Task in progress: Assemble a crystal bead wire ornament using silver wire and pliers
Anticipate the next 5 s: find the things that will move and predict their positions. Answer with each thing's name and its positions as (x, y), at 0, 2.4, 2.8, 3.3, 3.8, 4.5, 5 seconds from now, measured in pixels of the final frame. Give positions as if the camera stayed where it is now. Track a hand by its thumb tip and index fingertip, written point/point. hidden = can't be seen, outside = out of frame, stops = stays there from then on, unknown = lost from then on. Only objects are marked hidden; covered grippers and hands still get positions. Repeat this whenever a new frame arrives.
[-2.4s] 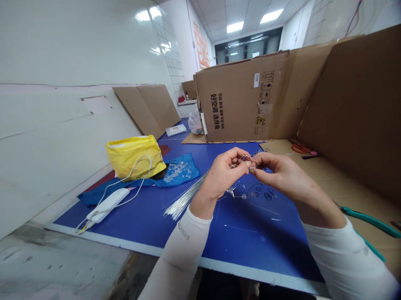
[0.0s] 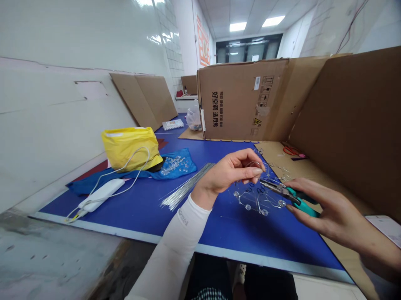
silver wire ornament with crystal beads: (256, 195) (259, 185) (257, 182) (259, 180) (261, 180) (257, 180) (255, 182)
green-handled pliers: (292, 197) (329, 210) (296, 202) (296, 198) (296, 194) stops
right hand: (291, 204)/(281, 189) (318, 214)/(311, 198) (289, 209)/(281, 200) (286, 204)/(280, 194) (287, 202)/(281, 190) stops

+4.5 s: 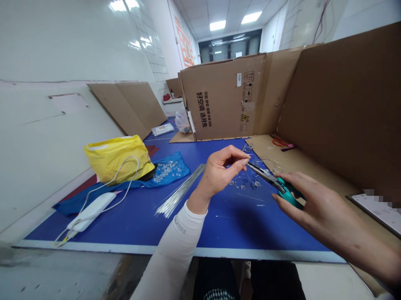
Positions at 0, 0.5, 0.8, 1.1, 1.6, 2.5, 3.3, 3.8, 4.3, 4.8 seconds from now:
silver wire ornament with crystal beads: (243, 178) (241, 179) (241, 180) (242, 181) (240, 177) (239, 182) (242, 181) (240, 193) stops
green-handled pliers: (280, 186) (279, 186) (280, 186) (280, 187) (291, 183) (286, 163) (298, 167) (267, 180) (262, 184) (263, 186)
left hand: (251, 161)/(249, 161) (252, 162)/(248, 163) (252, 164)/(247, 164) (254, 165)/(247, 165) (243, 156)/(238, 157) (238, 158)/(234, 158) (241, 158)/(236, 159) (239, 175)/(235, 174) stops
right hand: (274, 194)/(271, 182) (275, 195)/(271, 182) (277, 194)/(272, 182) (276, 195)/(271, 182) (284, 190)/(280, 180) (283, 166)/(285, 167) (293, 168)/(295, 170) (265, 186)/(262, 174) (263, 190)/(258, 178) (262, 191)/(258, 178)

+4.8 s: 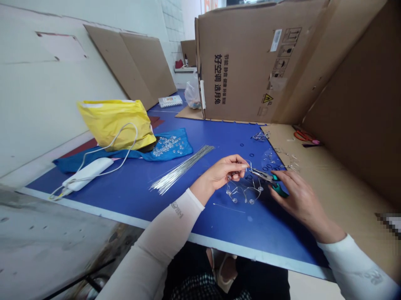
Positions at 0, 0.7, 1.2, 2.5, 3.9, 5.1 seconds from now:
green-handled pliers: (273, 182) (273, 179) (273, 179) (273, 180) (270, 184) (268, 188)
right hand: (271, 187)/(269, 173) (271, 186)/(271, 173) (271, 185)/(271, 172) (272, 186)/(268, 172) (269, 190)/(267, 176) (267, 195)/(263, 189)

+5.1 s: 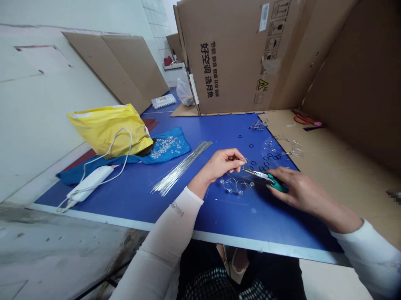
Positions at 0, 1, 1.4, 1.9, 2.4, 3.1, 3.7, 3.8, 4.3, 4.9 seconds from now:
silver wire ornament with crystal beads: (237, 181) (237, 173) (237, 172) (238, 174) (240, 176) (251, 190) (252, 192) (252, 191) (250, 191) (250, 194)
green-handled pliers: (269, 178) (276, 171) (283, 167) (310, 160) (312, 164) stops
left hand: (246, 163)/(244, 163) (241, 157)/(238, 157) (240, 154)/(237, 156) (241, 156)/(237, 157) (245, 160)/(242, 159) (258, 171)/(254, 170) (258, 172)/(255, 171) (258, 172)/(255, 171) stops
right hand: (269, 185)/(265, 179) (275, 178)/(271, 170) (281, 173)/(277, 162) (303, 164)/(313, 170) (302, 164)/(317, 173) (270, 175)/(261, 176) (268, 178)/(260, 180) (267, 178)/(260, 180) (265, 180)/(259, 180) (260, 181)/(256, 182)

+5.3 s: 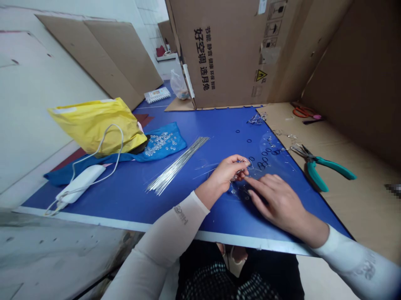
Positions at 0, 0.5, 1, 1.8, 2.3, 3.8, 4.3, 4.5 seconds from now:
right hand: (252, 192)/(245, 179) (244, 194)/(239, 178) (256, 183)/(250, 178) (254, 189)/(249, 189) stops

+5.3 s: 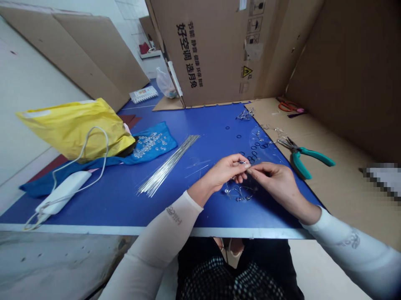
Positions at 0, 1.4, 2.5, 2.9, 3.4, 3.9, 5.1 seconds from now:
silver wire ornament with crystal beads: (240, 185) (247, 178) (246, 179) (245, 181) (246, 182) (242, 179) (241, 179)
left hand: (251, 165)/(248, 167) (244, 174)/(248, 163) (243, 165)/(247, 162) (247, 162)/(245, 164) stops
right hand: (248, 169)/(246, 174) (255, 165)/(260, 169) (256, 163)/(258, 167) (257, 163)/(258, 168) (257, 164)/(258, 169) (258, 165)/(260, 171) (255, 168)/(260, 173)

